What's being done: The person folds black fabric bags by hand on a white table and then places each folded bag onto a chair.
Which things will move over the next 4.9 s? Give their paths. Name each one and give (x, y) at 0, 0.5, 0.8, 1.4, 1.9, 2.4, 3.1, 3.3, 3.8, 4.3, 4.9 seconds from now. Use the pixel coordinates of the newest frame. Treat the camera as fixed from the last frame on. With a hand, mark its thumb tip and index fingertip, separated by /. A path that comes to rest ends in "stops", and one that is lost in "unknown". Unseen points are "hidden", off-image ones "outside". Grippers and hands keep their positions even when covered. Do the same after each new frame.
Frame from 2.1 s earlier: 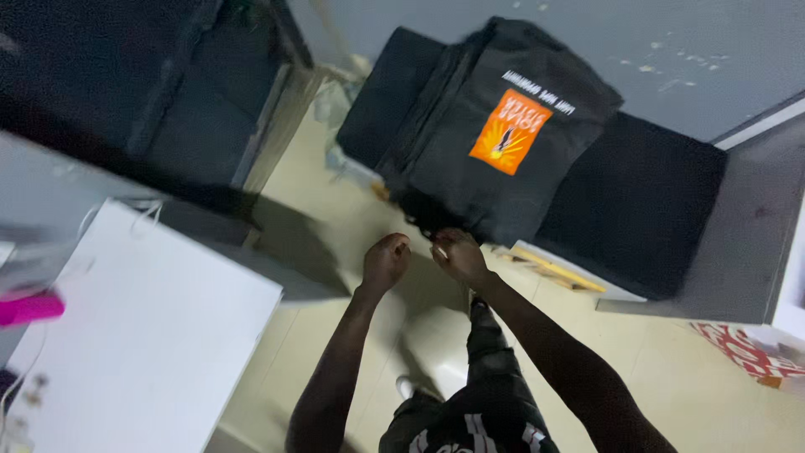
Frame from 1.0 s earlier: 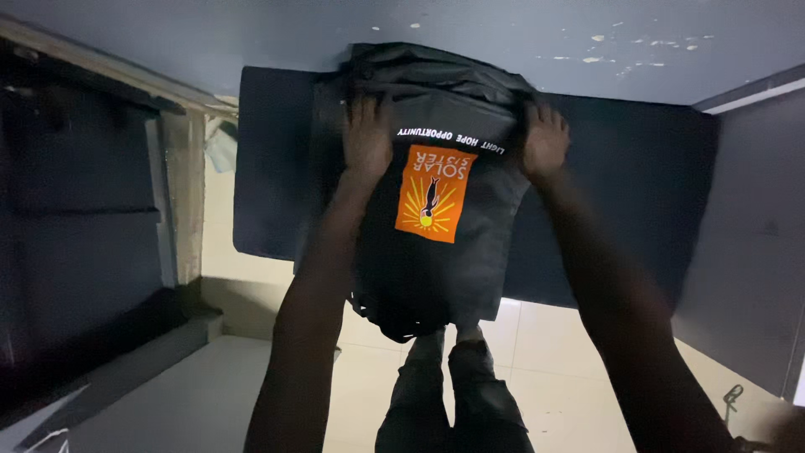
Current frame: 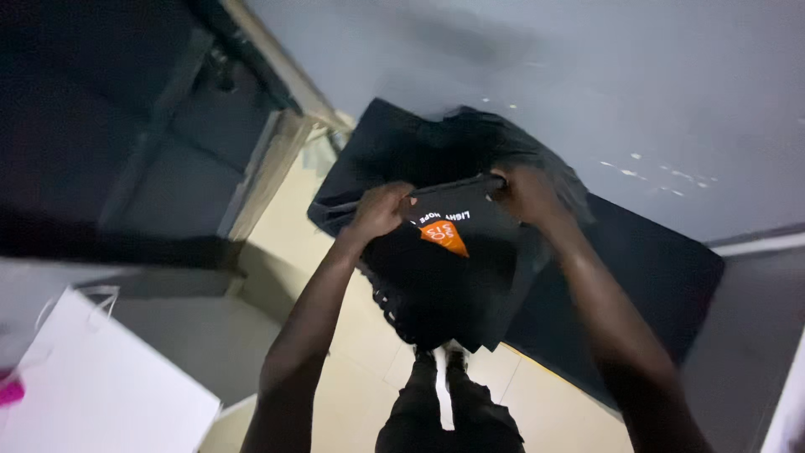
black fabric tote bag with orange logo: (443, 249) (336, 273) (241, 363) outside outside outside outside outside outside outside outside
left hand: (413, 205)/(412, 199) (258, 277)/(258, 270) (142, 415)/(147, 420) outside outside outside outside outside outside outside outside
right hand: (491, 184)/(504, 196) (339, 251)/(326, 224) (295, 297)/(301, 291) (76, 431)/(84, 408) (76, 403)/(77, 400) (132, 443)/(110, 422) outside/(104, 430) outside/(107, 428) outside (118, 432)/(113, 429) (139, 435)/(128, 425)

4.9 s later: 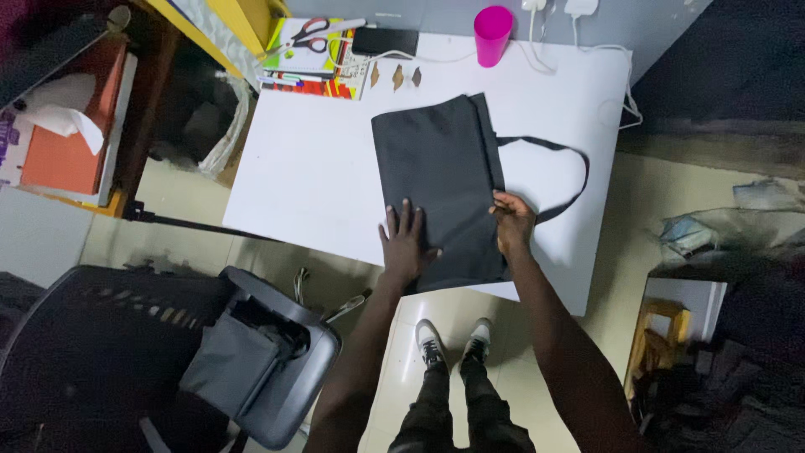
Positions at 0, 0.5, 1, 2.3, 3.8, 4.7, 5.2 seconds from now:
black fabric tote bag with orange logo: (443, 191) (448, 190) (454, 192) (460, 220) (458, 189) (449, 189) (443, 204)
left hand: (440, 252)/(420, 210) (452, 257)/(422, 214) (457, 260)/(427, 213) (410, 273)/(411, 232) (409, 228)/(401, 232) (408, 221)/(394, 226) (395, 224)/(386, 230)
right hand: (489, 208)/(495, 193) (490, 196)/(498, 196) (501, 198)/(507, 197) (529, 295)/(503, 237) (503, 190)/(522, 200) (493, 181)/(504, 187) (483, 190)/(499, 197)

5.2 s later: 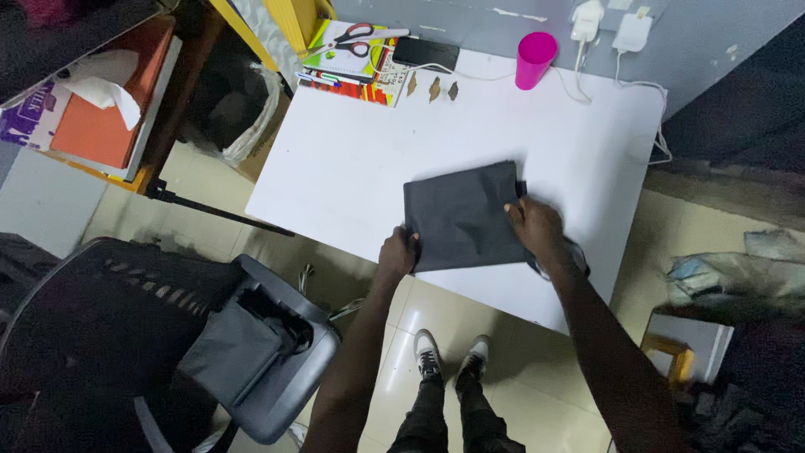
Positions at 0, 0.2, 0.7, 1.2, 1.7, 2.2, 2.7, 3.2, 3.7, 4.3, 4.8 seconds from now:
black fabric tote bag with orange logo: (465, 218) (468, 224) (469, 227) (467, 228) (471, 227) (454, 254) (381, 289) (222, 373) (191, 367) (212, 346) (209, 347)
left hand: (416, 232)/(405, 237) (420, 236)/(408, 239) (456, 232)/(437, 201) (457, 237)/(435, 202) (427, 234)/(401, 217) (405, 240)/(404, 250) (336, 282)/(348, 288) (201, 389)/(208, 389) (213, 377)/(175, 370) (232, 350)/(203, 347) (228, 352)/(205, 347)
right hand: (507, 209)/(521, 217) (509, 216)/(527, 207) (473, 226)/(494, 195) (469, 232)/(491, 197) (515, 232)/(547, 230) (501, 234)/(511, 260) (412, 262)/(433, 256) (248, 339)/(258, 322) (219, 347)/(206, 327) (230, 343)/(228, 312) (227, 353)/(222, 321)

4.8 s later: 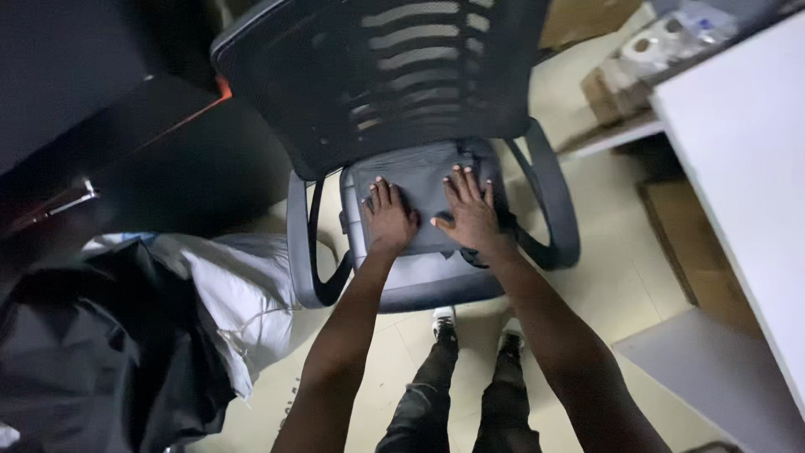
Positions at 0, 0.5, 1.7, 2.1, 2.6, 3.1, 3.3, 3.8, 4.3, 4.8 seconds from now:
black fabric tote bag with orange logo: (425, 204) (421, 228) stops
left hand: (417, 215)/(392, 185) (504, 269)/(510, 252) outside outside outside outside outside outside outside outside
right hand: (431, 223)/(446, 182) (542, 287)/(570, 263) outside outside outside outside outside outside outside outside

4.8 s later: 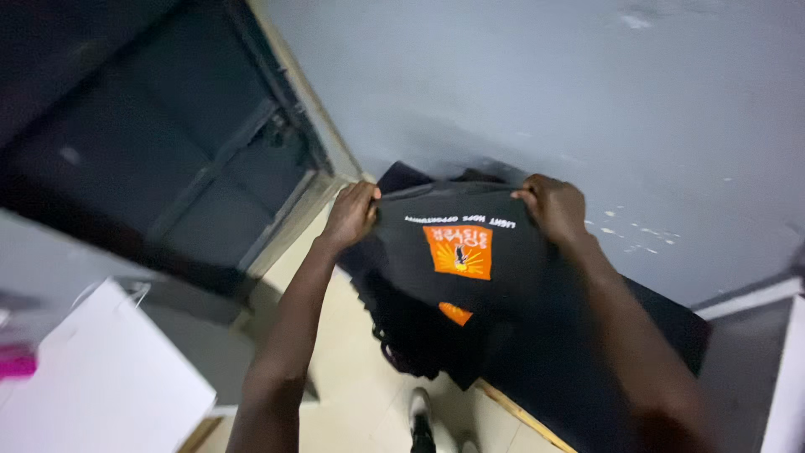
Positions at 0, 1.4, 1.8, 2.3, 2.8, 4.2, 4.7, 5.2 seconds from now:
black fabric tote bag with orange logo: (458, 260) (213, 398) (162, 409) (159, 425) (154, 443) outside outside outside
left hand: (373, 207)/(377, 198) (126, 424)/(135, 428) outside outside outside outside outside outside
right hand: (517, 187)/(525, 188) (216, 327)/(213, 307) (121, 331)/(121, 308) outside/(4, 433) outside/(88, 446) outside (141, 406)/(145, 402) (131, 424)/(142, 408)

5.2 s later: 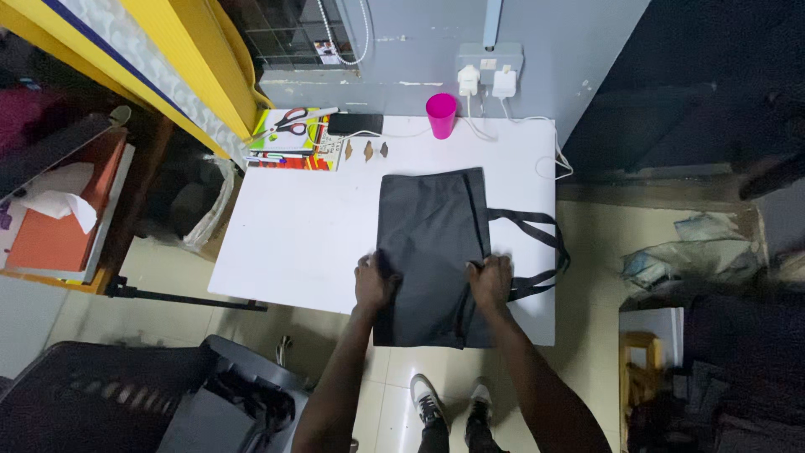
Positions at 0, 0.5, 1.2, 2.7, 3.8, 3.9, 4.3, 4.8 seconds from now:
left hand: (398, 278)/(377, 254) (454, 298)/(438, 263) (435, 288)/(436, 269) (389, 297)/(392, 283) (390, 276)/(372, 267) (394, 282)/(371, 261) (399, 278)/(382, 248) (396, 262)/(380, 243)
right hand: (471, 265)/(485, 262) (478, 258)/(482, 248) (479, 260)/(475, 250) (505, 327)/(475, 284) (444, 252)/(458, 228) (435, 255)/(442, 226) (427, 247)/(427, 225) (418, 227)/(426, 215)

